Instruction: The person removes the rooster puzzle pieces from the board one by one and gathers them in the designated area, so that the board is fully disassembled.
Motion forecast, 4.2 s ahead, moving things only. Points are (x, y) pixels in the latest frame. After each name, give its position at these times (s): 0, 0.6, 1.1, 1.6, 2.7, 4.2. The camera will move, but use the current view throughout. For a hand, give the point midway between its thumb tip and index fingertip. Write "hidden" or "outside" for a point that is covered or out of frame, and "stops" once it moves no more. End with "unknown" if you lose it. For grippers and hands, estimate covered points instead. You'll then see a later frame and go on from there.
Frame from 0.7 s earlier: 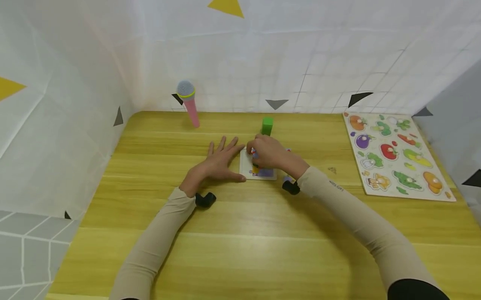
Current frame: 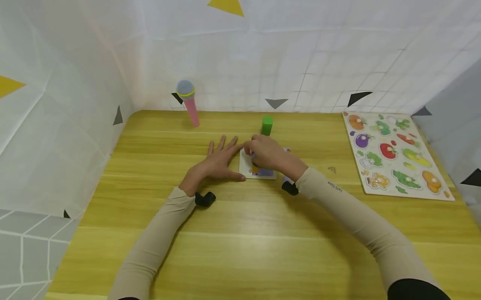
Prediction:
light blue jigsaw piece: (253, 153) (253, 151) (259, 153) (271, 155) (295, 153) (301, 151)
right hand: (257, 156) (255, 155) (259, 158) (271, 160) (294, 158) (300, 154)

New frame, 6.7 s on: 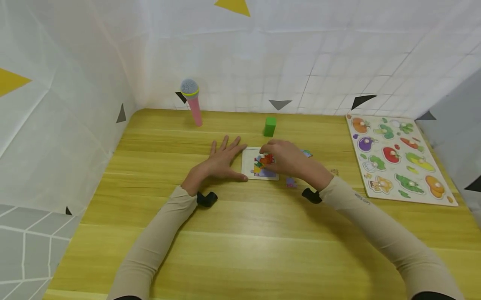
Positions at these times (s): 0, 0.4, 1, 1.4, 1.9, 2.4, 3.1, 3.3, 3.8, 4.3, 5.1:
green multicolored jigsaw piece: (259, 163) (258, 162) (258, 161) (258, 161) (259, 160) (259, 160) (259, 159) (260, 159) (259, 160) (273, 160) (288, 160)
right hand: (267, 162) (262, 164) (260, 166) (260, 167) (259, 165) (261, 164) (260, 165) (260, 165) (260, 165) (273, 163) (289, 163)

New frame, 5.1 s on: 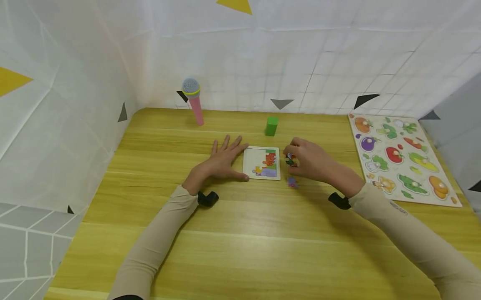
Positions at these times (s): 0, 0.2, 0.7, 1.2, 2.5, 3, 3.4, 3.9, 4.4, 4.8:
green multicolored jigsaw piece: (289, 160) (294, 159) (304, 161) (308, 162) (307, 166) stops
right hand: (291, 163) (294, 164) (304, 165) (309, 165) (309, 171) (305, 168) (297, 168) (290, 168) (280, 169) (273, 170)

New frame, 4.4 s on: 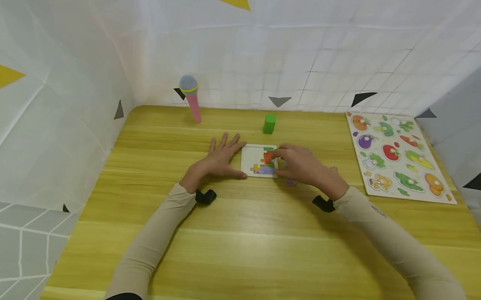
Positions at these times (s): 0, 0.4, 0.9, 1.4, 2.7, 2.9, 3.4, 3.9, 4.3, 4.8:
purple and yellow jigsaw piece: (258, 169) (258, 169) (258, 169) (258, 169) (258, 169) (259, 169) (260, 166) (267, 168) (277, 169) (287, 170)
right hand: (278, 167) (271, 168) (264, 169) (259, 171) (260, 172) (261, 172) (262, 169) (268, 171) (279, 174) (288, 174)

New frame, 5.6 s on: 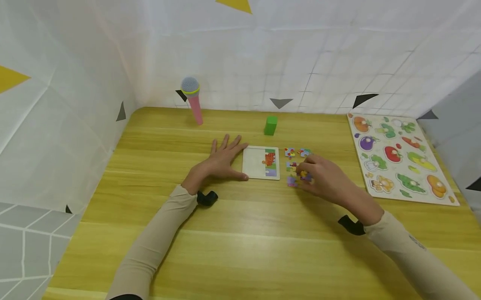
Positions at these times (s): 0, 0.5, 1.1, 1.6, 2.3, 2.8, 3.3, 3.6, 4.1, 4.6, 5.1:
right hand: (304, 181) (307, 183) (310, 187) (310, 188) (308, 180) (296, 173) (285, 164) (280, 160) (272, 157) stops

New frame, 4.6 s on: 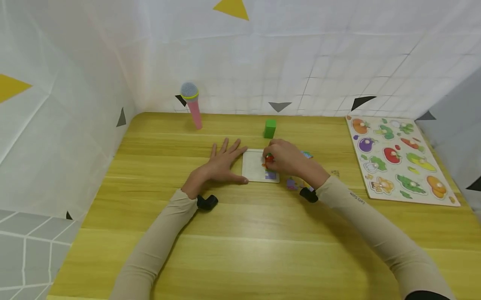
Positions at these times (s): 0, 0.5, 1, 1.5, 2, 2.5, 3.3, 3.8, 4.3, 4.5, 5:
red and green jigsaw piece: (269, 157) (268, 156) (267, 155) (270, 154) (283, 153) (298, 150) (320, 148) (327, 147) (325, 151) (324, 153) (322, 154)
right hand: (269, 163) (270, 163) (270, 163) (272, 159) (285, 157) (298, 156) (319, 153) (326, 150) (326, 153) (325, 155) (322, 157)

